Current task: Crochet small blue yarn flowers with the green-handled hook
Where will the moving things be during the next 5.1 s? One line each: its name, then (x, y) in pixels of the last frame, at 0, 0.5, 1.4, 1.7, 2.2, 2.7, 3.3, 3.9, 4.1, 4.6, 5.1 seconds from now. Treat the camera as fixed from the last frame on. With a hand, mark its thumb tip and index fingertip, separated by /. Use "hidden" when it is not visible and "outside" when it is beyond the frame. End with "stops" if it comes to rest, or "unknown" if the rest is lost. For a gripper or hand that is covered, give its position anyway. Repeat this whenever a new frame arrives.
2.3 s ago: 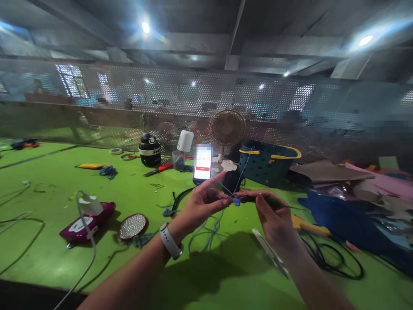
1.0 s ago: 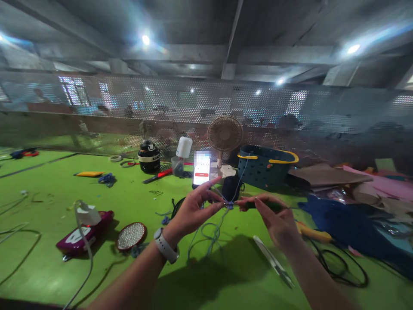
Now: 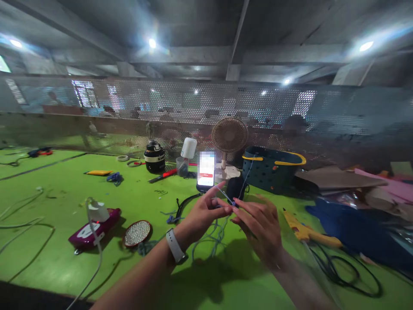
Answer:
green-handled crochet hook: (253, 220) (253, 216) (263, 217) (261, 207) (263, 215) (259, 222) (270, 218) (261, 205) (254, 205) (260, 218) (274, 214)
left hand: (233, 210)/(226, 183) (230, 205)/(224, 180) (222, 206)/(224, 186) (226, 208)/(228, 187) (230, 206)/(232, 190) (237, 209)/(229, 184) (227, 206)/(227, 185) (232, 210)/(229, 185) (236, 209)/(229, 186) (235, 212)/(234, 194) (225, 210)/(231, 191)
right hand: (236, 214)/(230, 208) (239, 215)/(233, 209) (249, 215)/(244, 214) (253, 204)/(250, 202) (244, 210)/(241, 207) (241, 212)/(237, 209) (249, 214)/(249, 211) (254, 201)/(254, 202) (250, 200)/(248, 203) (243, 215)/(240, 212) (256, 213)/(259, 212)

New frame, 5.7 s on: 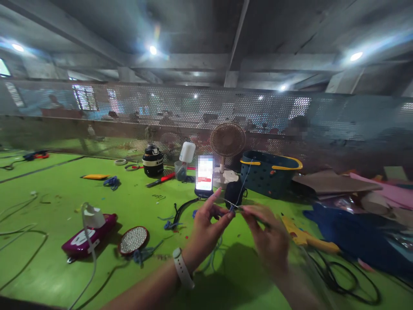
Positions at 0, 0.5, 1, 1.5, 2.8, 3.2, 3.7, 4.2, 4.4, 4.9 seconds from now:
green-handled crochet hook: (258, 219) (265, 224) (269, 216) (264, 215) (265, 216) (265, 219) (264, 215) (250, 232) (249, 227) (265, 216)
small blue yarn crochet piece: (232, 211) (239, 221) (240, 218) (234, 216) (229, 217) stops
left hand: (236, 214)/(223, 188) (239, 226)/(239, 202) (232, 219)/(233, 199) (227, 217)/(229, 194) (226, 218)/(230, 196) (227, 216)/(229, 196) (228, 217)/(225, 186) (230, 216)/(229, 194) (228, 220)/(233, 198) (222, 215)/(229, 196)
right hand: (243, 212)/(243, 209) (248, 221)/(244, 214) (258, 212)/(257, 208) (260, 214)/(256, 210) (256, 214)/(251, 212) (250, 218)/(245, 215) (252, 211)/(249, 210) (234, 222)/(230, 219) (236, 228)/(228, 223) (258, 211)/(256, 209)

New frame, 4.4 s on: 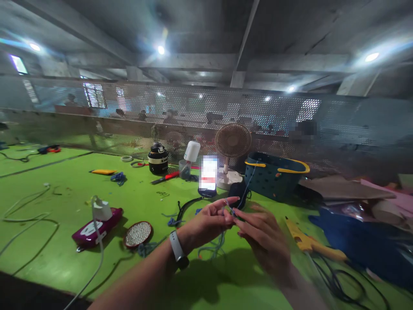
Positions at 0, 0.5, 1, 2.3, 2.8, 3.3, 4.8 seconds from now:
green-handled crochet hook: (253, 227) (270, 217) (257, 212) (253, 227) (257, 228) (272, 224) (263, 215)
left hand: (232, 220)/(237, 199) (226, 215)/(234, 196) (235, 219)/(235, 196) (236, 217)/(234, 194) (232, 218)/(236, 198) (226, 211)/(230, 190) (232, 221)/(238, 199)
right hand: (239, 228)/(232, 223) (262, 213)/(260, 211) (254, 206)/(251, 206) (244, 228)/(237, 221) (244, 229)/(240, 222) (258, 222)/(256, 219) (260, 210)/(258, 209)

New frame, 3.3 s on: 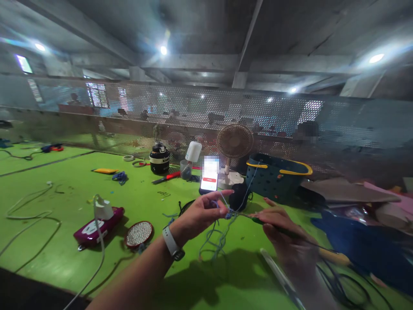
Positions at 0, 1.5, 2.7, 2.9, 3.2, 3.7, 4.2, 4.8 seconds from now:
green-handled crochet hook: (274, 226) (265, 217) (269, 223) (264, 221) (257, 214) (253, 210) (250, 206) (250, 206)
small blue yarn crochet piece: (229, 214) (235, 223) (245, 223) (244, 225) (244, 220) (238, 223) stops
left hand: (227, 212)/(232, 191) (234, 223)/(240, 200) (246, 223)/(237, 194) (247, 222)/(241, 199) (240, 214)/(242, 197) (236, 215)/(248, 206) (233, 213)/(244, 213) (239, 223)/(246, 209)
right hand: (260, 224)/(258, 221) (262, 211)/(260, 211) (253, 220)/(249, 216) (251, 217)/(248, 212) (252, 214)/(248, 206) (243, 216)/(242, 216) (240, 220)/(241, 221) (242, 219)/(244, 219)

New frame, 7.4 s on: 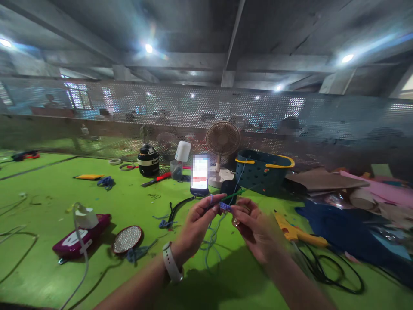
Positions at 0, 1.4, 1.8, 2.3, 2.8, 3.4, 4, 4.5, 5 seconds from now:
green-handled crochet hook: (232, 195) (237, 199) (239, 199) (251, 211) (254, 212) (254, 221) (250, 222) (257, 215) (258, 217)
small blue yarn crochet piece: (225, 207) (227, 211) (227, 212) (236, 220) (235, 216) (232, 217) (231, 220) (233, 215) (233, 216)
left hand: (220, 207)/(223, 195) (222, 211)/(228, 199) (224, 213)/(232, 201) (230, 220)/(239, 209) (231, 221)/(226, 195) (230, 215)/(225, 192) (231, 223)/(225, 189) (226, 214)/(227, 196) (225, 215)/(225, 193)
right hand: (233, 211)/(241, 203) (233, 211)/(237, 204) (231, 212)/(236, 207) (234, 211)/(235, 201) (245, 208)/(243, 206) (236, 214)/(236, 210) (234, 219)/(233, 214) (239, 211)/(239, 208) (240, 210)/(239, 209)

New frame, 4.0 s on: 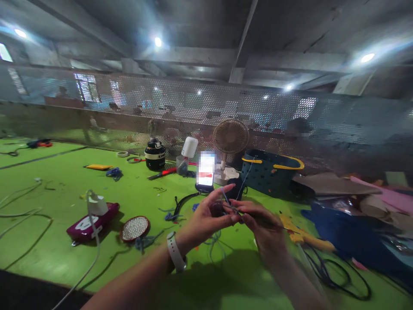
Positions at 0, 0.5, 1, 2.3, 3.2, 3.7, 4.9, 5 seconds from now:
green-handled crochet hook: (259, 220) (266, 214) (268, 215) (271, 212) (271, 214) (253, 221) (262, 211) (263, 211)
small blue yarn crochet piece: (239, 217) (241, 212) (241, 213) (237, 214) stops
left hand: (240, 220)/(234, 186) (235, 210)/(236, 193) (234, 211)/(233, 190) (229, 208)/(231, 188) (228, 210)/(233, 192) (233, 210)/(233, 191) (236, 216)/(234, 196) (236, 215)/(233, 193)
right hand: (242, 216)/(241, 211) (247, 209)/(248, 206) (248, 207)/(248, 207) (262, 205)/(256, 206) (255, 207)/(248, 210) (239, 220)/(233, 211) (254, 203)/(253, 203) (254, 204)/(252, 203)

